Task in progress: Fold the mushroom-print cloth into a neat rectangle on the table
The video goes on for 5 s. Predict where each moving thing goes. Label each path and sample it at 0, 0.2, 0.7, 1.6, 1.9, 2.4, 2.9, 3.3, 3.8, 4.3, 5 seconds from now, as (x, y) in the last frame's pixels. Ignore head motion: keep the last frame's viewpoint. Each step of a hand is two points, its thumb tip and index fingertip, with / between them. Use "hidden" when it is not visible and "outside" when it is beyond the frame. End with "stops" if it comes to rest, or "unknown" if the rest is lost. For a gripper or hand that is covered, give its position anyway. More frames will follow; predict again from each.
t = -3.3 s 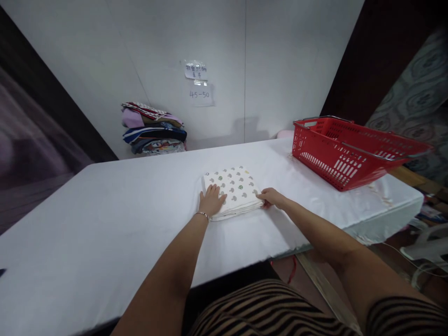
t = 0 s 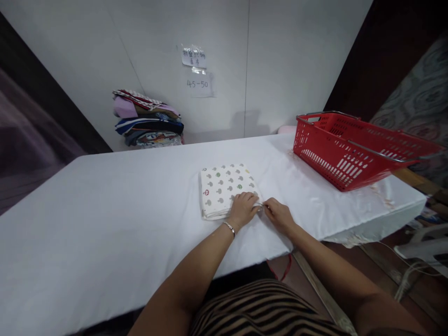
left hand: (259, 208)/(259, 202) (260, 206)/(261, 203) (260, 205)/(259, 205) (246, 205)/(245, 204) (242, 204)/(243, 206) (243, 212)/(243, 210) (233, 211)/(233, 213) (230, 210)/(231, 212) (244, 211)/(243, 208) (257, 210)/(256, 206) (259, 208)/(259, 203)
right hand: (265, 208)/(262, 208) (265, 208)/(262, 208) (266, 208)/(263, 209) (261, 205)/(255, 202) (261, 206)/(255, 202) (258, 206)/(253, 204) (260, 207)/(254, 206) (260, 209)/(254, 207) (266, 209)/(264, 204) stops

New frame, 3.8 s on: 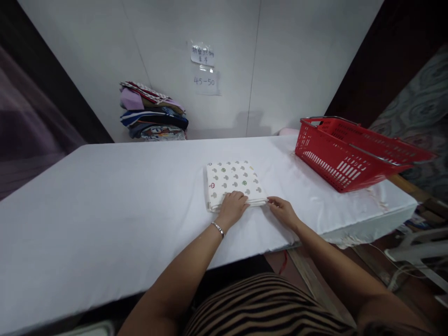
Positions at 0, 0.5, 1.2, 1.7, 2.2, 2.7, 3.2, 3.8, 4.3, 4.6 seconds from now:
left hand: (247, 205)/(247, 202) (260, 205)/(259, 201) (262, 203)/(262, 198) (261, 200)/(260, 198) (259, 201)/(261, 200) (260, 200)/(260, 197) (261, 198)/(260, 196) (221, 204)/(225, 202) (207, 210)/(213, 209) (209, 212)/(215, 207)

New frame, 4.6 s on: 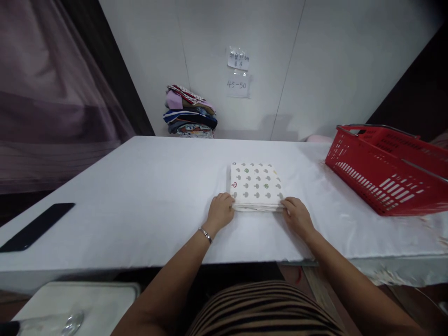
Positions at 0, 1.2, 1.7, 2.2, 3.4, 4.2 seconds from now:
left hand: (229, 207)/(236, 204) (250, 196)/(250, 190) (248, 198)/(246, 187) (248, 182)/(242, 173) (248, 201)/(241, 195) (230, 176)/(233, 170)
right hand: (285, 209)/(279, 204) (275, 209)/(269, 208) (257, 183)/(258, 175) (255, 185)/(258, 177) (280, 184)/(282, 174) (247, 212)/(244, 196)

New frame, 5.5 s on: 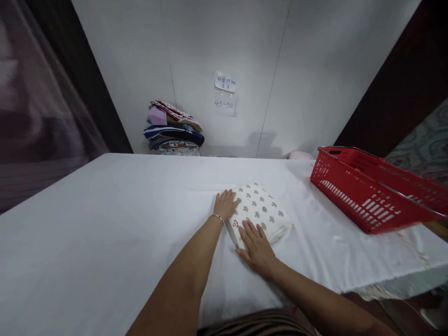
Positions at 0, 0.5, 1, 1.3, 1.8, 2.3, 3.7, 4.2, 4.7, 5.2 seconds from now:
white mushroom-print cloth: (258, 213) (251, 214) (246, 211) stops
left hand: (237, 201)/(237, 193) (236, 211)/(224, 199) (225, 205)/(219, 192) (252, 231)/(252, 229) (252, 233)/(251, 236) (253, 238)/(253, 237) (253, 237)/(250, 238) (255, 241)/(252, 239) (255, 241)/(252, 238) (252, 237)/(251, 238)
right hand: (239, 249)/(238, 228) (267, 224)/(262, 214) (271, 225)/(269, 218) (274, 232)/(270, 230) (271, 233)/(266, 232) (270, 239)/(265, 237) (272, 235)/(269, 236) (270, 242)/(268, 240) (270, 238)/(269, 240) (272, 237)/(269, 238)

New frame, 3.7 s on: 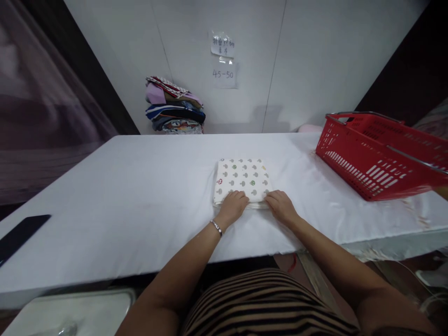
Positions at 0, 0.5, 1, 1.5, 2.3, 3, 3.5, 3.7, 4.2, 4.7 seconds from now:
left hand: (249, 202)/(246, 204) (250, 205)/(248, 205) (250, 205)/(248, 204) (248, 202)/(248, 204) (250, 208)/(250, 205) (250, 205)/(250, 203) (248, 199)/(250, 200) (247, 200)/(250, 202) (240, 199)/(242, 200) (228, 203)/(233, 200)

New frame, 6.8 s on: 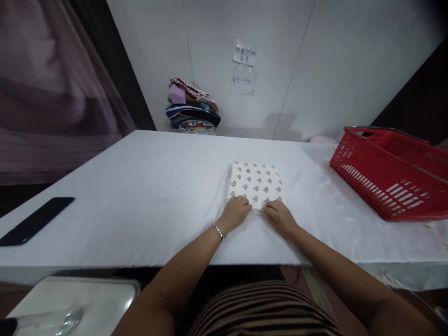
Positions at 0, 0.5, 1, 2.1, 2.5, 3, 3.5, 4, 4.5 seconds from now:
white mushroom-print cloth: (255, 186) (254, 187) (255, 188) (257, 191) (257, 190) (255, 190) (261, 187) stops
left hand: (250, 208)/(249, 212) (259, 204)/(260, 194) (250, 190)/(246, 180) (247, 181)/(238, 172) (247, 180)/(239, 172) (237, 181)/(228, 180) (239, 183)/(236, 180) (246, 184)/(244, 176) (240, 173)/(236, 169)
right hand: (265, 212)/(262, 212) (266, 205)/(259, 204) (253, 200)/(254, 189) (262, 174)/(267, 167) (263, 176)/(265, 169) (276, 200)/(282, 187) (277, 176)/(275, 167) (257, 210)/(257, 195) unknown

